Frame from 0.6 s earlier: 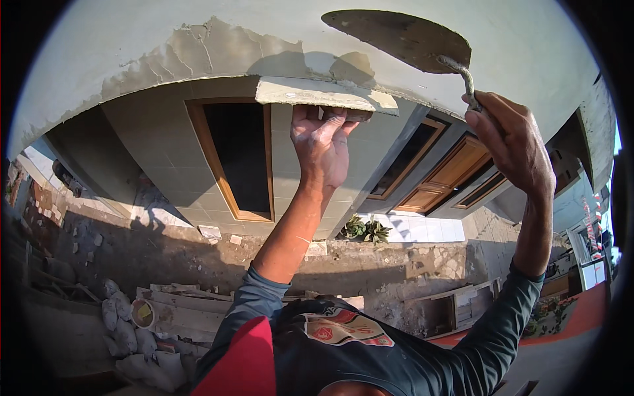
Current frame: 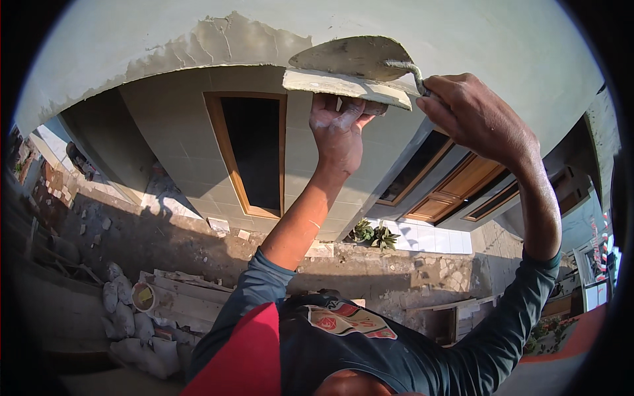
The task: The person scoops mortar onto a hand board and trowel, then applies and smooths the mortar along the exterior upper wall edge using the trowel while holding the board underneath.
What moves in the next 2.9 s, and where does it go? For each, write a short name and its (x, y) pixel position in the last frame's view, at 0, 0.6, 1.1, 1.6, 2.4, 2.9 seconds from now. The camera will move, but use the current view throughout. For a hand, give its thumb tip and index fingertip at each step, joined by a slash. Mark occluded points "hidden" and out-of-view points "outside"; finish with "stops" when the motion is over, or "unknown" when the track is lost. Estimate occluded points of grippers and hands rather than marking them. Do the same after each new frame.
pointed metal trowel: (364, 59) (440, 49) (421, 66) (438, 84) (473, 75) (483, 89)
mortar-covered hand board: (347, 90) (383, 100) (382, 99) (402, 103) (418, 110) (433, 114)
left hand: (361, 95)/(340, 70) (396, 110)/(372, 80) (396, 108)/(375, 80) (410, 114)/(388, 87) (431, 121)/(408, 91) (445, 125)/(426, 94)
right hand: (431, 94)/(439, 97) (482, 108)/(486, 112) (476, 112)/(480, 116) (490, 114)/(491, 119) (516, 115)/(515, 119) (519, 132)/(517, 127)

